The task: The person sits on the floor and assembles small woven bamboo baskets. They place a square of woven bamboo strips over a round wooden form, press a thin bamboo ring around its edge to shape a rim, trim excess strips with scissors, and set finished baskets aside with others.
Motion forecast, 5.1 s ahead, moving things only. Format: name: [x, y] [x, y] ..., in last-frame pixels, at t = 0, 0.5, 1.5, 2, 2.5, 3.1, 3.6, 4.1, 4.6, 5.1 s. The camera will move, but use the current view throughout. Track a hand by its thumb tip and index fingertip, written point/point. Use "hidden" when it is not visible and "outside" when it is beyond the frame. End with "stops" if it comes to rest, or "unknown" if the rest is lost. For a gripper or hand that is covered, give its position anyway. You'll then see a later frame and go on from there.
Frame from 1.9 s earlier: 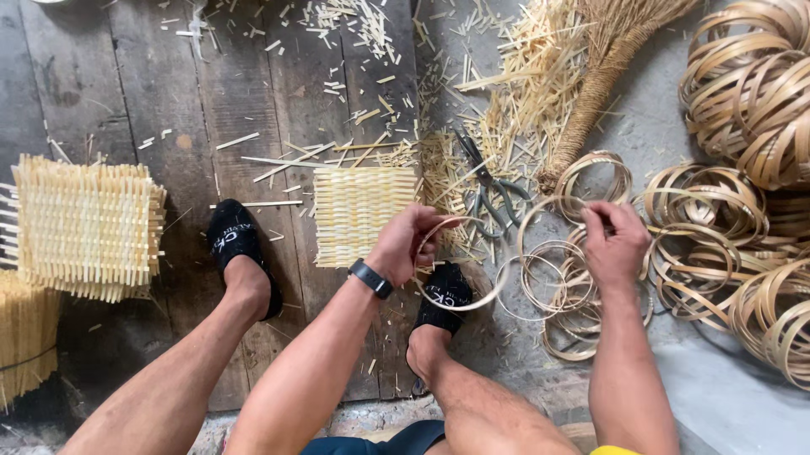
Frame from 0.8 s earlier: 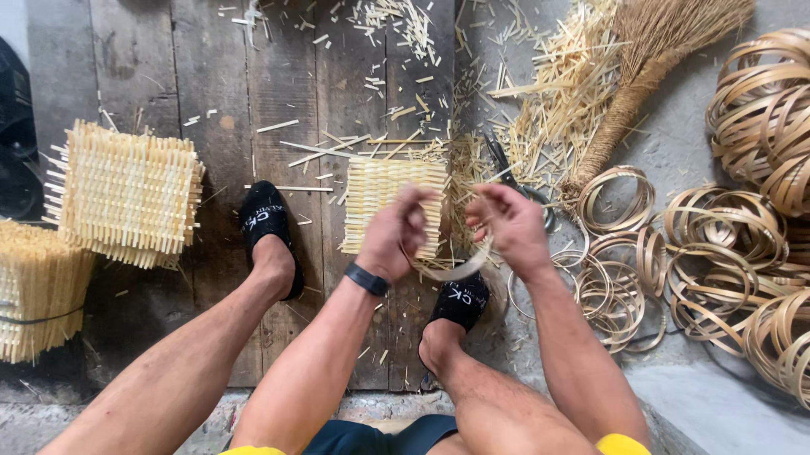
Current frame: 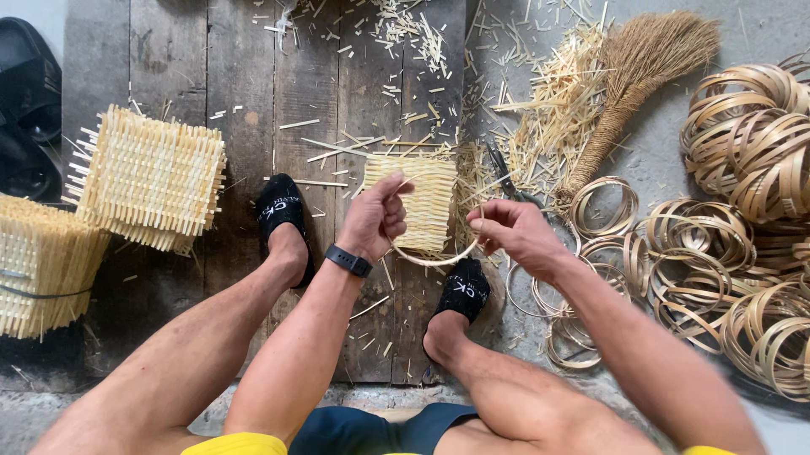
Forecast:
woven bamboo mat: [411, 202] [411, 202] [411, 202] [411, 202] [426, 209] [425, 216] [417, 225] [409, 207] [399, 209] [407, 209]
thin bamboo ring: [433, 224] [403, 213] [408, 201] [405, 200] [412, 211] [412, 214] [409, 213] [404, 202] [408, 206] [414, 200]
large metal scissors: [509, 185] [509, 185] [509, 185] [509, 185] [509, 185] [509, 185] [509, 185] [509, 185] [501, 193] [502, 220]
left hand: [399, 179]/[401, 194] [367, 203]/[366, 198] [376, 190]/[371, 184] [376, 191]/[371, 184] [410, 169]/[411, 162] [408, 174]/[409, 171] [407, 173]/[405, 175] [405, 181]/[406, 165] [406, 243]/[405, 225] [413, 223]/[421, 182]
right hand: [474, 219]/[470, 223] [433, 210]/[439, 207] [437, 192]/[441, 187] [435, 191]/[441, 184] [404, 234]/[403, 251] [401, 239]/[401, 249] [429, 183]/[434, 196] [531, 156]/[538, 158] [492, 226]/[502, 219] [499, 238]/[503, 230]

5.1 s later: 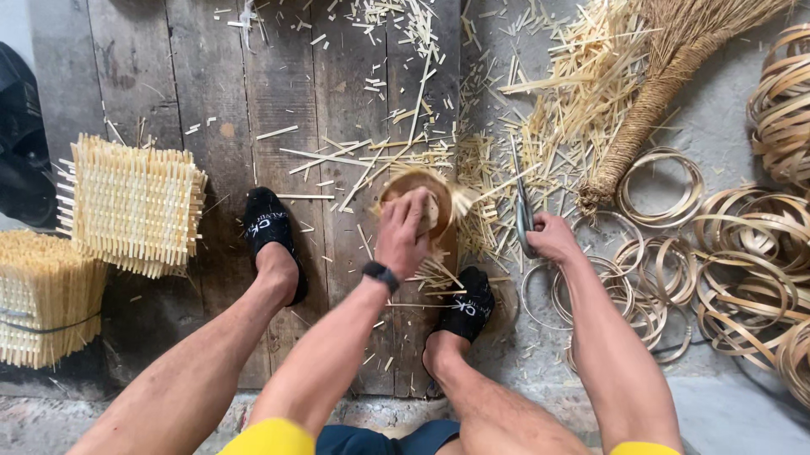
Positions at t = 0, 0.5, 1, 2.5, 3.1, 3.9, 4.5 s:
woven bamboo mat: [418, 202] [427, 205] [421, 211] [426, 218] [418, 218] stops
thin bamboo ring: [416, 205] [425, 211] [420, 215] [425, 222] [417, 219] stops
round wooden form: [416, 206] [425, 213] [421, 215] [427, 222] [418, 219] stops
large metal scissors: [523, 212] [483, 216] [481, 211] [475, 218] [483, 218] [475, 210] [489, 211]
left hand: [417, 228]/[421, 186] [440, 237]/[427, 196] [433, 237]/[430, 200] [418, 240]/[428, 198] [411, 244]/[434, 208] [434, 240]/[428, 195] [418, 245]/[422, 196]
right hand: [518, 234]/[523, 225] [491, 238]/[519, 226] [510, 215]/[518, 215] [488, 237]/[510, 223] [504, 224]/[512, 221] [505, 228]/[512, 218] [495, 228]/[522, 213]

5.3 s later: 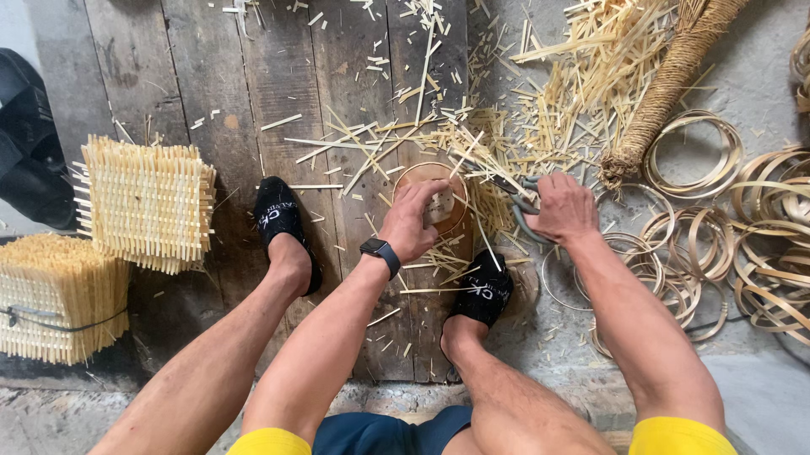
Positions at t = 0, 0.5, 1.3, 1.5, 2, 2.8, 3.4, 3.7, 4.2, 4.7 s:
woven bamboo mat: [430, 197] [435, 203] [443, 221] [442, 221] [435, 212] [452, 182] outside outside hidden hidden
woven bamboo mat: [148, 198] [148, 198] [148, 198] [148, 198] [148, 198] [148, 198] [148, 198] [148, 198] [148, 198] [139, 179]
thin bamboo ring: [430, 197] [435, 203] [443, 221] [442, 221] [435, 212] [452, 182] outside outside hidden hidden
round wooden form: [433, 201] [433, 203] [441, 230] [442, 226] [436, 212] [460, 199] [489, 199] [455, 198] [420, 186] [415, 189]
large metal scissors: [513, 188] [531, 166] [539, 163] stops
left hand: [425, 228]/[445, 186] [439, 212]/[425, 170] [433, 190]/[431, 182] [426, 188]/[424, 181] [418, 236]/[424, 232] [435, 180]/[442, 170] [321, 19]/[351, 27] [433, 178]/[445, 192] [223, 174]/[169, 146] [208, 197]/[168, 195]
right hand: [515, 205]/[545, 199] [526, 200]/[560, 186] [471, 214]/[474, 211] [471, 210]/[472, 207] [461, 226]/[464, 229] [444, 209]/[462, 188] [514, 200]/[489, 204] [490, 198]/[462, 190] [443, 198]/[438, 195] [442, 203]/[436, 206]

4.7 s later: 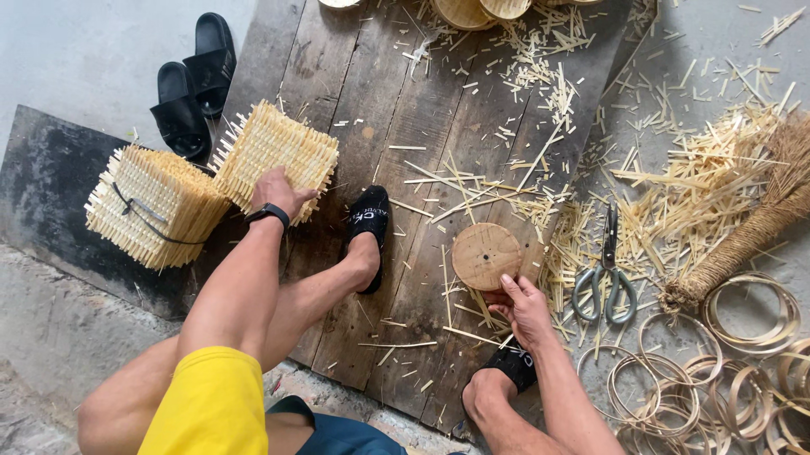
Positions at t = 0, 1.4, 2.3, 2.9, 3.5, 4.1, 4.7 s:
woven bamboo mat: [278, 158] [481, 269] [498, 271] stops
thin bamboo ring: hidden hidden [675, 349] [526, 378] [535, 236] [515, 282] [494, 260]
left hand: [315, 193]/[285, 179] [445, 256]/[436, 245] [469, 228]/[470, 208] [524, 243]/[524, 300] [461, 180]/[489, 201] [506, 214]/[480, 231] [463, 237]/[462, 232]
right hand: [507, 278]/[498, 278] [515, 281]/[520, 278] [711, 338]/[716, 332] [526, 319]/[543, 315] [635, 231]/[581, 232] [561, 240]/[574, 288] [527, 266]/[531, 263]

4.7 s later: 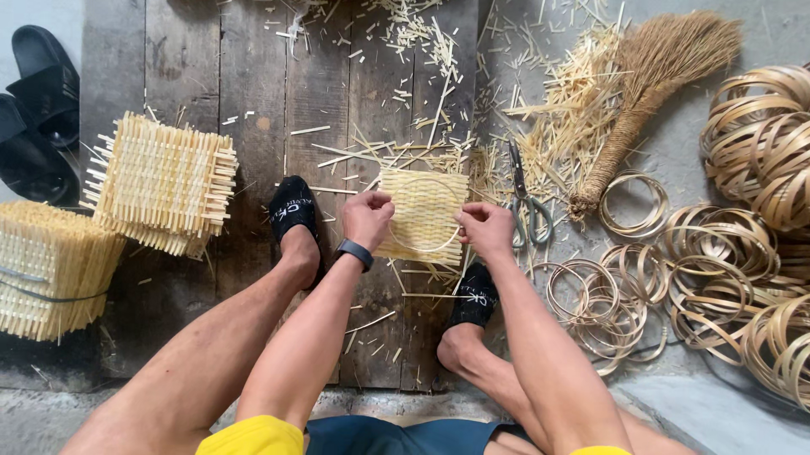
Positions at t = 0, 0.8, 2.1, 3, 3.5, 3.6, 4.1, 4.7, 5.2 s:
woven bamboo mat: [421, 216] [421, 216] [432, 212] [426, 218] [420, 224] [419, 224] [440, 217] [431, 221] [435, 204]
thin bamboo ring: [424, 215] [412, 218] [425, 229] [422, 222] [413, 230] [413, 228] [432, 209] [414, 228] [423, 214]
round wooden form: hidden hidden hidden hidden hidden hidden hidden [413, 230] [425, 216]
large metal scissors: [523, 198] [523, 198] [523, 198] [523, 198] [523, 198] [523, 198] [523, 198] [521, 203] [493, 234]
left hand: [389, 202]/[388, 197] [380, 205]/[377, 199] [429, 191]/[427, 188] [429, 180]/[407, 174] [392, 193]/[387, 201] [393, 190]/[386, 204] [419, 189]/[406, 173] [417, 259]/[404, 217] [438, 235]/[412, 191]
right hand: [455, 212]/[457, 208] [443, 215]/[447, 211] [409, 255]/[405, 268] [434, 179]/[440, 186] [398, 185]/[413, 192] [398, 182]/[414, 190] [550, 191]/[562, 181] [506, 235]/[527, 214] [486, 259]/[509, 248]

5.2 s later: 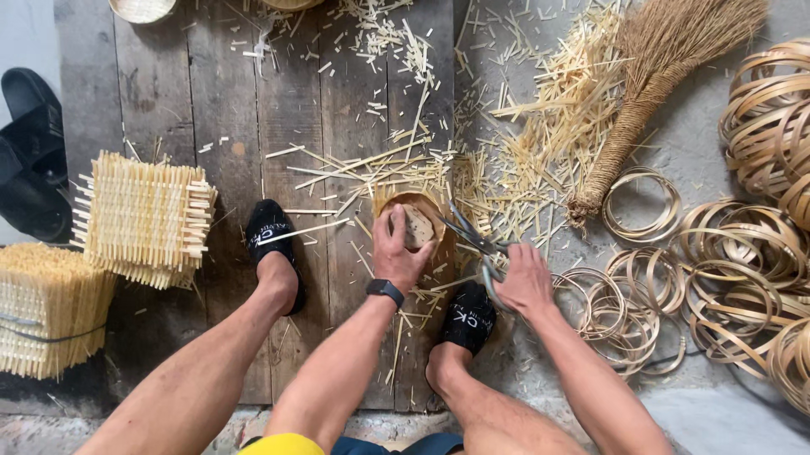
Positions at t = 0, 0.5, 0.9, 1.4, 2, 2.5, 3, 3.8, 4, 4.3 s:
large metal scissors: [482, 246] [475, 234] [475, 229] [468, 224] [477, 232] [471, 229] [476, 229] [478, 228] [462, 228] [480, 226]
left hand: [430, 244]/[398, 202] [429, 254]/[407, 207] [415, 261]/[417, 209] [417, 254]/[407, 210] [411, 255]/[423, 222] [420, 262]/[407, 219] [424, 254]/[404, 215] [404, 257]/[422, 226] [409, 260]/[428, 230] [410, 266]/[428, 238]
right hand: [483, 266]/[509, 254] [483, 238]/[503, 236] [480, 239]/[504, 232] [483, 238]/[497, 226] [498, 236]/[506, 231] [497, 230]/[506, 232] [496, 236]/[507, 230] [500, 236]/[511, 236] [483, 241]/[501, 230] [498, 235]/[511, 239]

